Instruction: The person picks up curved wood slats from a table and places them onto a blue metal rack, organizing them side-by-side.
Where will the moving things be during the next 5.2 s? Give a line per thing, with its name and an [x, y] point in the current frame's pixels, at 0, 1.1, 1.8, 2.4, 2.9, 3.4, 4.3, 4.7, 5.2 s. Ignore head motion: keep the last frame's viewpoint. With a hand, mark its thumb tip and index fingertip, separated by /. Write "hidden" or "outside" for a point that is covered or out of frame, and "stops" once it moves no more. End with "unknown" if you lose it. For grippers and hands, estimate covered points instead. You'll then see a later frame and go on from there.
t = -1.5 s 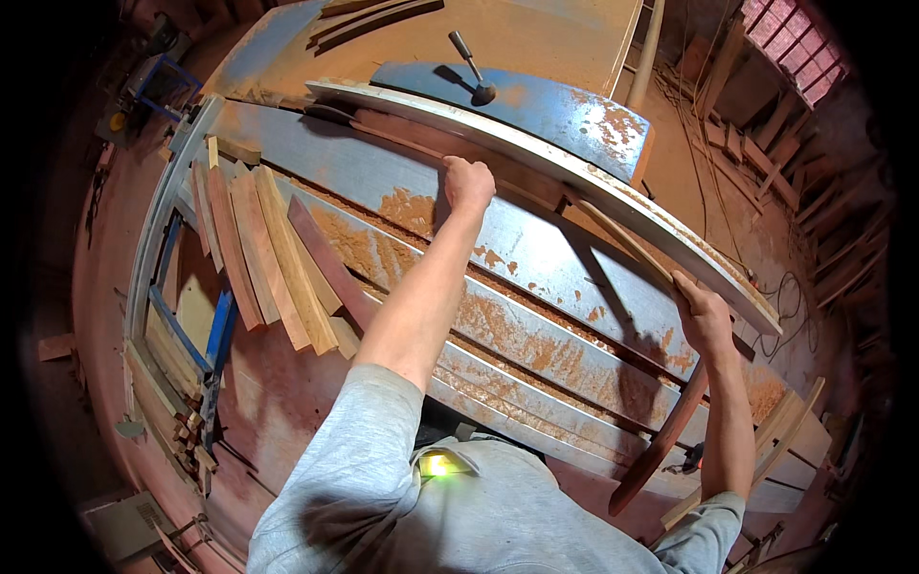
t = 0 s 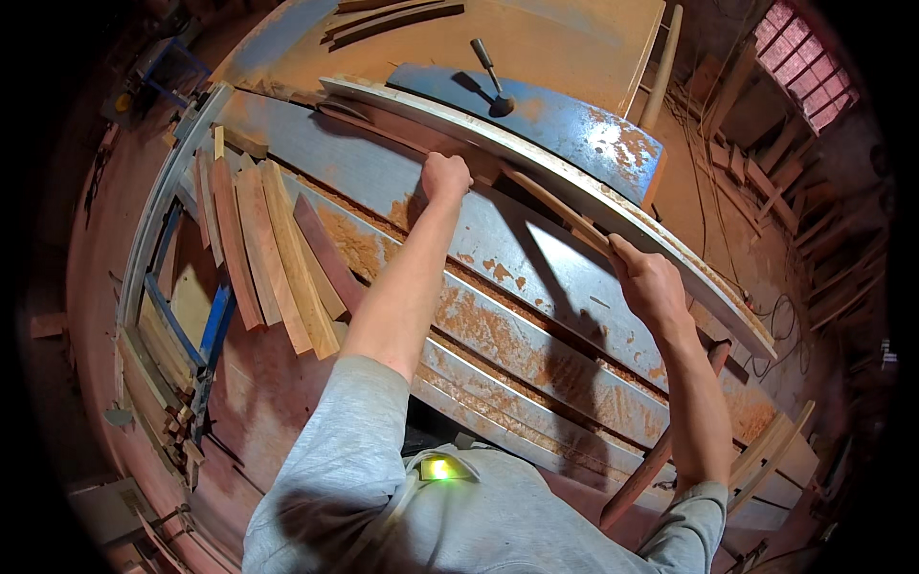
notched wooden push stick: [560, 208] [489, 163] [464, 150] [455, 147] [436, 134] [318, 83] [295, 134] [403, 214] [352, 151]
yellowish curved wood slat: [421, 136] [365, 117] [339, 111] [342, 105] [314, 98] [263, 91] [261, 117] [272, 123] [208, 143]
thin pale wood strip: hidden hidden [344, 121] [354, 121] [336, 117] [189, 89] [226, 82] [254, 75] [166, 125]
left hand: [453, 161]/[451, 167] [358, 159]/[365, 171] [280, 118]/[283, 108] [296, 100]/[302, 94] [283, 98]/[288, 97] [188, 125]/[183, 128] [248, 111]/[249, 120] [268, 112]/[267, 117] [207, 155]/[214, 147]
right hand: [613, 253]/[613, 246] [541, 194]/[551, 196] [523, 188]/[525, 173] [504, 177]/[507, 164] [478, 158]/[480, 145] [344, 67]/[358, 65] [328, 155]/[335, 154] [418, 292]/[418, 287] [331, 279]/[340, 287]

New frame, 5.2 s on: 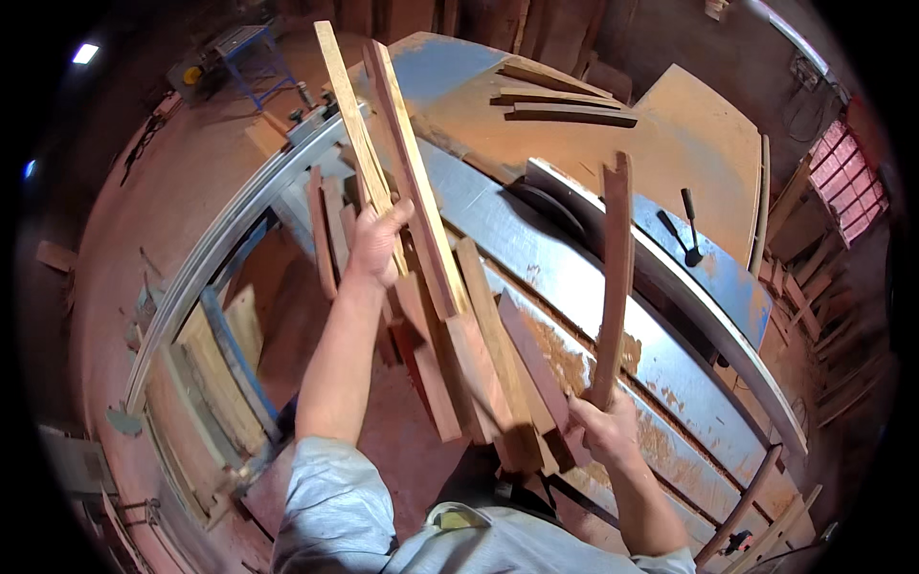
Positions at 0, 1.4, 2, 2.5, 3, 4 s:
notched wooden push stick: [616, 280] [318, 448] [293, 447] [295, 459] [342, 431] [284, 463]
yellowish curved wood slat: [416, 187] [273, 434] [247, 436] [256, 450] [276, 468] [220, 511]
thin pale wood strip: [355, 129] [90, 387] hidden hidden hidden hidden
left hand: [409, 201]/[415, 193] [103, 380]/[112, 376] [284, 494]/[290, 470] [304, 494]/[298, 475] [297, 506]/[297, 477] [267, 548]/[241, 534]
right hand: [573, 401]/[575, 407] [351, 535]/[342, 526] [329, 526]/[324, 511] [344, 530]/[338, 521] [379, 508]/[376, 500] [333, 526]/[332, 526]

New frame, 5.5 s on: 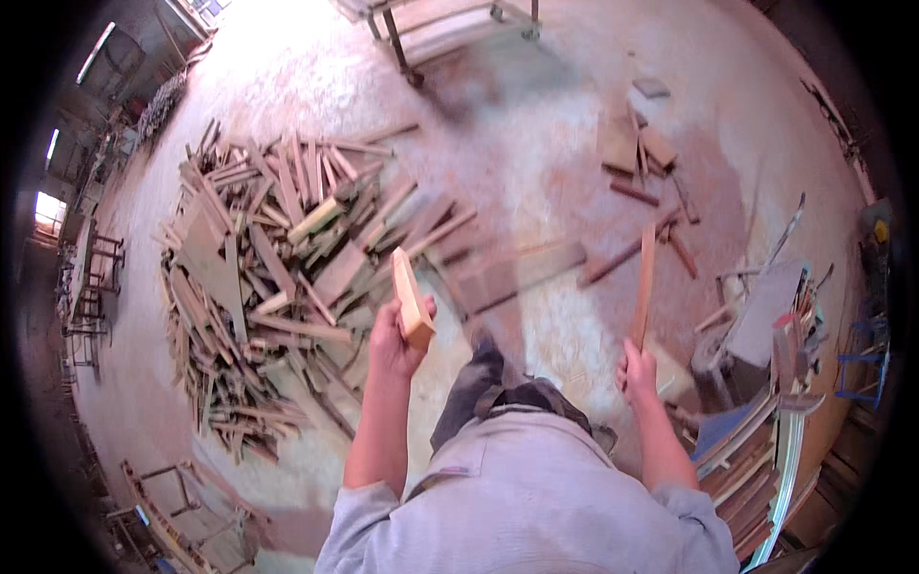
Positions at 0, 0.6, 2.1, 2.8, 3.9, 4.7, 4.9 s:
notched wooden push stick: [645, 287] [632, 222] hidden [574, 87] [417, 201] [415, 428] [406, 491]
yellowish curved wood slat: [411, 294] [408, 112] outside hidden hidden hidden hidden
left hand: [394, 300]/[417, 291] [415, 140]/[417, 138] outside [554, 31]/[553, 34] [661, 165]/[660, 161] [684, 446]/[687, 441] [682, 488]/[686, 479]
right hand: [627, 341]/[627, 353] [623, 256]/[625, 264] [634, 96]/[629, 97] [540, 67]/[530, 70] [428, 163]/[428, 158] [418, 381]/[419, 372] [410, 453]/[411, 445]

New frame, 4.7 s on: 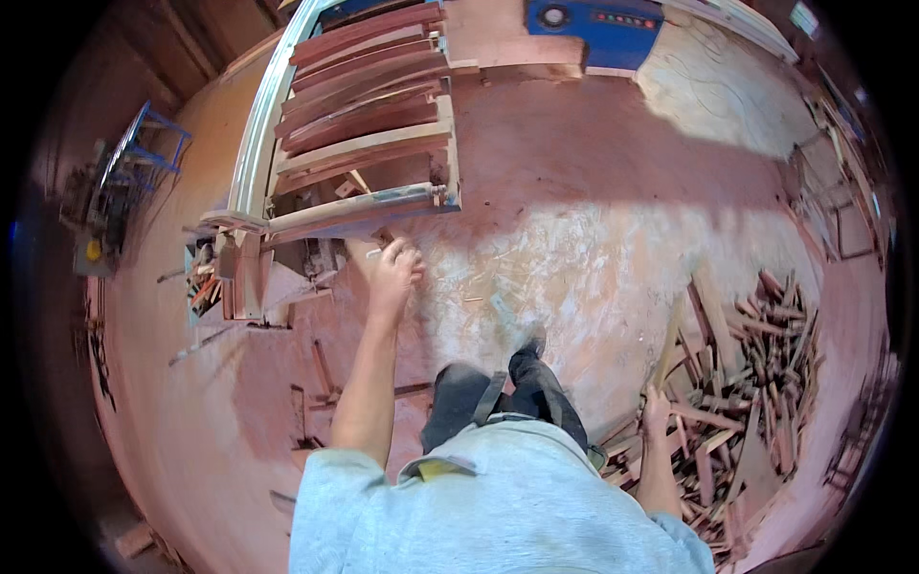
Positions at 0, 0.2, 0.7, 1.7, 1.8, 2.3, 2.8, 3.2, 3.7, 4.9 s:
notched wooden push stick: [668, 342] [700, 285] [695, 218] [610, 57] [604, 53] [596, 56] [595, 57] [592, 56] [590, 55] [577, 57]
rough-edged wood slat: hidden hidden [361, 63] [396, 43] [399, 26] [380, 36] [355, 66] [356, 58] [359, 23] [359, 23]
reddish-brown wood slat: hidden hidden [369, 84] [369, 84] [369, 84] [369, 84] [369, 84] [369, 84] [369, 84] [393, 88]
left hand: [413, 251]/[400, 242] [419, 190]/[406, 189] [370, 109]/[353, 125] [409, 140]/[400, 150] [416, 128]/[406, 137] [402, 142]/[395, 151] [381, 155]/[373, 175] [383, 147]/[362, 172] [435, 133]/[440, 132] [450, 79]/[439, 93]
right hand: [650, 389]/[646, 396] [685, 329]/[682, 337] [697, 253]/[697, 265] [637, 73]/[642, 76] [634, 69]/[640, 71] [626, 70]/[632, 72] [626, 70]/[633, 72] [623, 69]/[630, 71] [622, 68]/[628, 72] [612, 70]/[619, 69]

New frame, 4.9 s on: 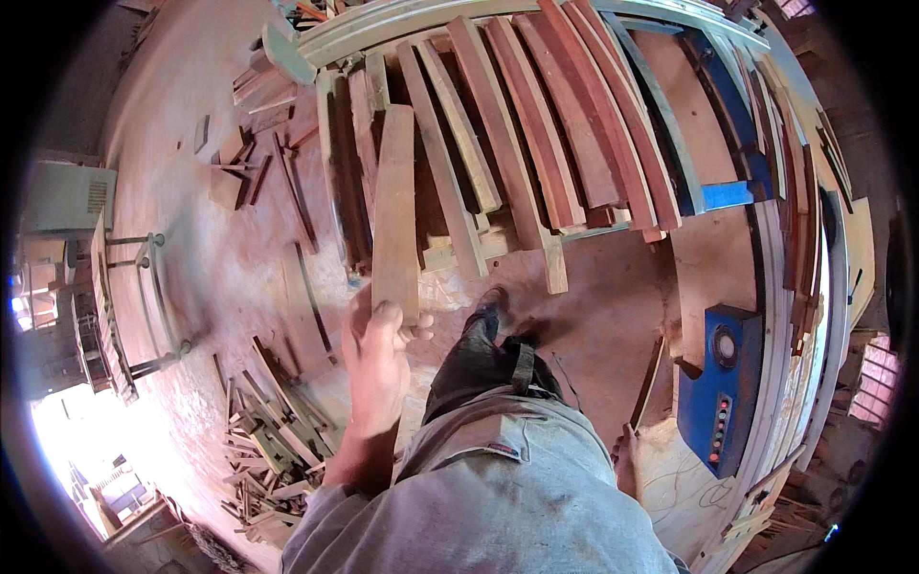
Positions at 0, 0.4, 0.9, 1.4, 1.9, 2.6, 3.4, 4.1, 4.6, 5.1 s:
notched wooden push stick: [648, 382] [638, 378] [693, 335] [702, 330] [729, 430] [766, 454] [801, 433] [818, 391] [822, 377] [824, 368]
reddish-brown wood slat: [395, 212] [347, 163] [305, 170] [325, 241] [714, 327] [828, 386] [824, 324] [844, 331] [842, 315] [840, 306]
left hand: [388, 307]/[395, 282] [326, 285]/[350, 255] [320, 293]/[327, 254] [331, 315]/[344, 281] [661, 382]/[690, 356] [798, 380]/[801, 399] [817, 344]/[808, 322] [822, 326]/[816, 319] [821, 314]/[814, 304] [818, 305]/[811, 290]
right hand: [625, 425]/[625, 433] [616, 421]/[614, 429] [649, 394]/[645, 403] [656, 398]/[650, 404] [676, 469]/[674, 474] [732, 474]/[729, 477] [776, 459]/[776, 453] [806, 427]/[811, 420] [815, 414]/[819, 406] [818, 406]/[821, 399]

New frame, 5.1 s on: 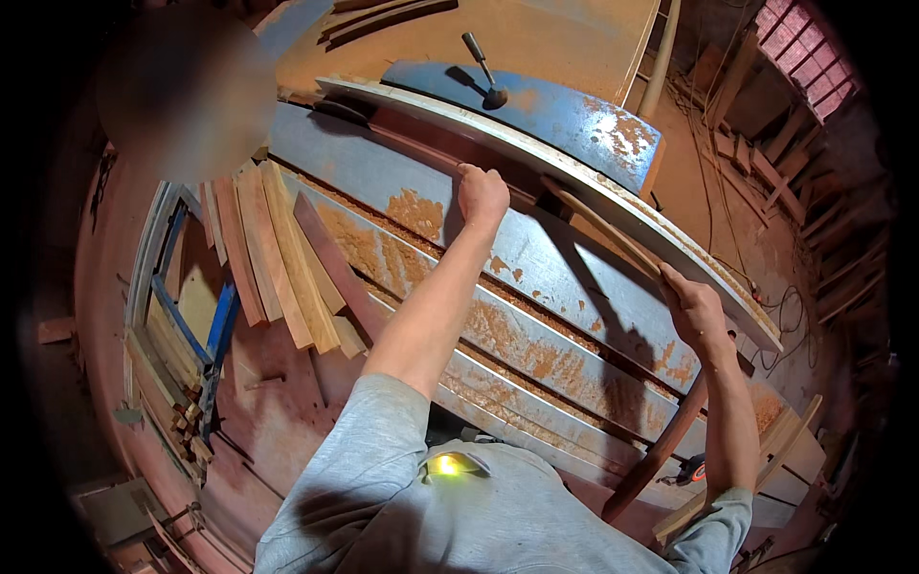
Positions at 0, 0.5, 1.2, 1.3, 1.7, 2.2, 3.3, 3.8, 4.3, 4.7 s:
notched wooden push stick: [603, 225] [581, 209] [543, 186] [534, 180] [505, 166] [474, 149] [420, 123] [324, 86] [297, 87] [299, 137]
reddish-brown wood slat: [452, 154] [432, 149] [399, 135] [395, 134] [379, 126] [349, 119] [310, 113] [260, 98] [242, 97] [271, 103]
left hand: [489, 174]/[466, 175] [472, 164]/[458, 168] [442, 150]/[438, 157] [444, 152]/[443, 159] [444, 152]/[442, 158] [363, 149]/[369, 159] [248, 136]/[248, 131] [231, 143]/[232, 138] [247, 124]/[246, 120] [300, 110]/[295, 119]
right hand: [663, 288]/[661, 269] [648, 271]/[645, 253] [608, 236]/[606, 220] [600, 232]/[600, 216] [570, 210]/[575, 203] [529, 181]/[538, 178] [471, 142]/[481, 141] [353, 77]/[364, 77] [325, 77]/[334, 77] [332, 144]/[341, 137]

